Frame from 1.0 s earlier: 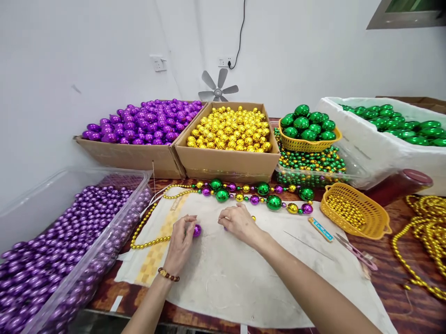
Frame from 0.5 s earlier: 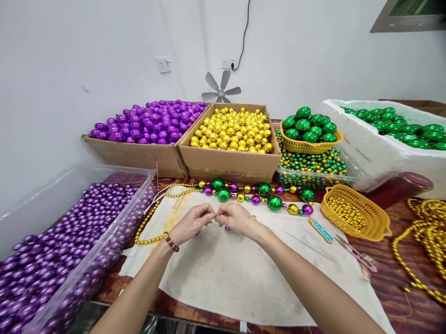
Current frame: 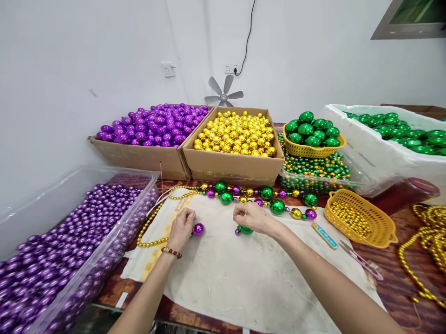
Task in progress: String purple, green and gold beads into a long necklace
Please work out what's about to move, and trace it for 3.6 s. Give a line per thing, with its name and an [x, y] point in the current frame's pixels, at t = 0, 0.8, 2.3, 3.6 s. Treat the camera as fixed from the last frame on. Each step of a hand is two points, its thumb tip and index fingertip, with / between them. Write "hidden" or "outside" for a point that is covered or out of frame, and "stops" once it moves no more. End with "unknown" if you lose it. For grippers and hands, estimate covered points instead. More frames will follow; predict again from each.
large purple bead: [198, 229] [215, 229] [200, 233] [202, 232]
white thread: hidden hidden [249, 235] [219, 236]
left hand: [194, 212]/[194, 218] [216, 235]/[218, 215] [201, 238]/[205, 223] [203, 218]/[204, 222]
right hand: [238, 219]/[237, 222] [246, 215]/[245, 218] [247, 216]/[245, 214] [239, 245]/[234, 241]

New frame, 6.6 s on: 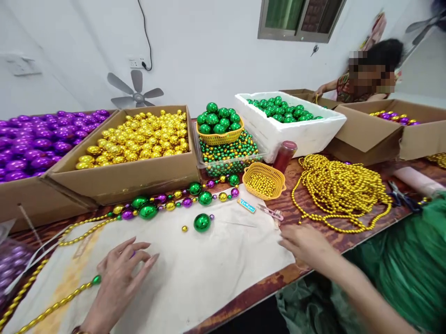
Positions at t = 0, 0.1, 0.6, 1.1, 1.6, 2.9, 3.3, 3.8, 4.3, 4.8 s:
long beading needle: [242, 225] [242, 225] [242, 225] [242, 225] hidden [222, 228] [219, 240] [209, 247] [209, 250] [213, 248]
white thread: hidden [312, 247] [304, 246] [295, 245] [312, 246] [306, 250] [297, 251] [288, 256] [287, 257] [290, 254]
left hand: [155, 260]/[151, 259] [158, 249]/[158, 247] [202, 231]/[206, 222] [233, 225]/[239, 221] [243, 219]/[246, 221] [227, 228]/[229, 228] [216, 246]/[223, 235] [206, 252]/[214, 241] [206, 253]/[215, 242] [211, 254]/[219, 242]
right hand: [282, 241]/[289, 247] [247, 222]/[246, 226] [214, 213]/[217, 213] [275, 198]/[274, 201] [267, 237]/[265, 241] [257, 224]/[255, 228] [227, 236]/[226, 240] [215, 243]/[217, 249] [213, 244]/[216, 252] [216, 243]/[220, 250]

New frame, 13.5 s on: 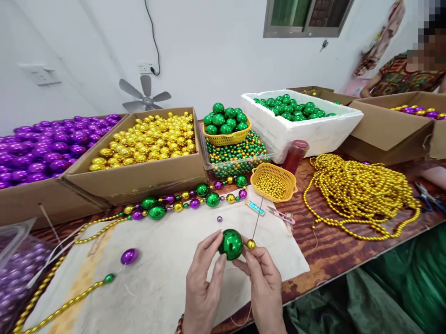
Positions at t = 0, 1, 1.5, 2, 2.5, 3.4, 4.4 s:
large green bead: [231, 244] [182, 230] [176, 230] [178, 231] [194, 253] [230, 252] [253, 245]
small gold bead: [251, 245] hidden hidden hidden [214, 279] hidden [263, 259]
long beading needle: [257, 220] hidden hidden hidden [211, 272] [225, 228] [244, 224]
white thread: [244, 315] hidden hidden hidden hidden hidden [263, 297]
left hand: [225, 259]/[224, 236] [163, 237]/[167, 218] [157, 236]/[162, 219] [159, 237]/[162, 220] [180, 269]/[176, 240] [225, 265]/[220, 237] [224, 217]/[226, 216]

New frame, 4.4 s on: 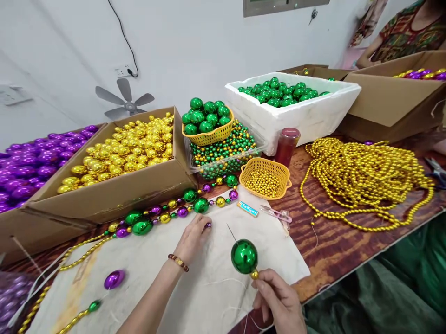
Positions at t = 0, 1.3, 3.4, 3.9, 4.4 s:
large green bead: [244, 256] [216, 273] hidden [215, 263] [215, 263]
small gold bead: [254, 274] [240, 286] hidden [211, 270] [211, 270]
small purple bead: [208, 225] [187, 238] hidden hidden hidden
medium gold bead: hidden hidden hidden [184, 212] [183, 230]
long beading needle: [232, 234] [207, 255] hidden [216, 232] [213, 241]
white thread: [254, 323] [223, 331] hidden [214, 294] [215, 298]
left hand: [211, 228]/[214, 225] [180, 236]/[189, 231] [160, 147]/[157, 145] [184, 218]/[183, 195] [182, 243]/[178, 222]
right hand: [259, 280]/[255, 288] [239, 296]/[241, 310] unknown

